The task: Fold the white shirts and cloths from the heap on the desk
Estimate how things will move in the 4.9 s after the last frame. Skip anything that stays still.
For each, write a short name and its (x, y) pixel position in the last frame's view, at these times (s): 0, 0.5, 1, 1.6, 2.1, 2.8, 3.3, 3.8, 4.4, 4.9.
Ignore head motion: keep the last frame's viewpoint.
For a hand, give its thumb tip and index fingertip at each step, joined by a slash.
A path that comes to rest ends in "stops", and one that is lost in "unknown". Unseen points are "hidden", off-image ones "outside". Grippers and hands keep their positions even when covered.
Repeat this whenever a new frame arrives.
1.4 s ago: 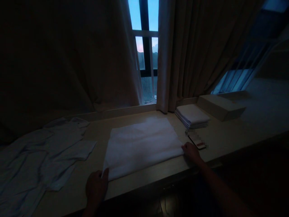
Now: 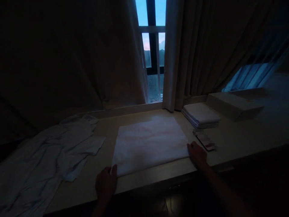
left hand: (117, 165)/(113, 169) (114, 166)/(112, 172) (114, 170)/(110, 170) (113, 169)/(111, 170) (144, 184)/(147, 173) (155, 185)/(156, 171) (157, 184)/(155, 170) (168, 183)/(168, 168) (134, 179)/(135, 165) (125, 177)/(125, 165)
right hand: (189, 144)/(191, 148) (190, 145)/(192, 148) (192, 149)/(194, 144) (191, 150)/(191, 145) (164, 175)/(159, 166) (170, 171)/(170, 162) (194, 163)/(192, 163) (185, 165)/(183, 156) (184, 165)/(185, 156) (175, 161)/(177, 153)

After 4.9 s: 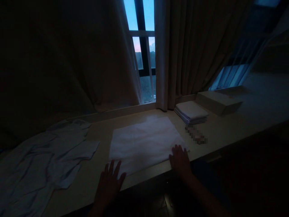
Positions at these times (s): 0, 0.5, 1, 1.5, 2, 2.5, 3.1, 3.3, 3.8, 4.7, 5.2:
left hand: (123, 177)/(123, 165) (122, 178)/(124, 168) (118, 179)/(123, 170) (145, 156)/(144, 146) (124, 152)/(121, 143) (121, 162)/(121, 155) (121, 160)/(114, 153) (121, 160)/(113, 153) (121, 160)/(113, 153) (154, 162)/(157, 152) (156, 163)/(157, 151)
right hand: (171, 156)/(172, 149) (133, 168)/(133, 155) (171, 140)/(173, 132) unknown

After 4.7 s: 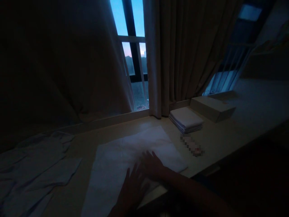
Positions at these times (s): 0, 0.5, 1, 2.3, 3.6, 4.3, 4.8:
white rectangular folded cloth: (133, 166) (133, 166) (133, 166) (133, 166) (139, 166) (130, 169) (132, 170)
right hand: (141, 168)/(140, 157) (153, 137)/(157, 131) (155, 135)/(157, 129) (130, 149)/(130, 142) (163, 149)/(164, 141) (157, 143)/(156, 136) (159, 145)/(159, 138)

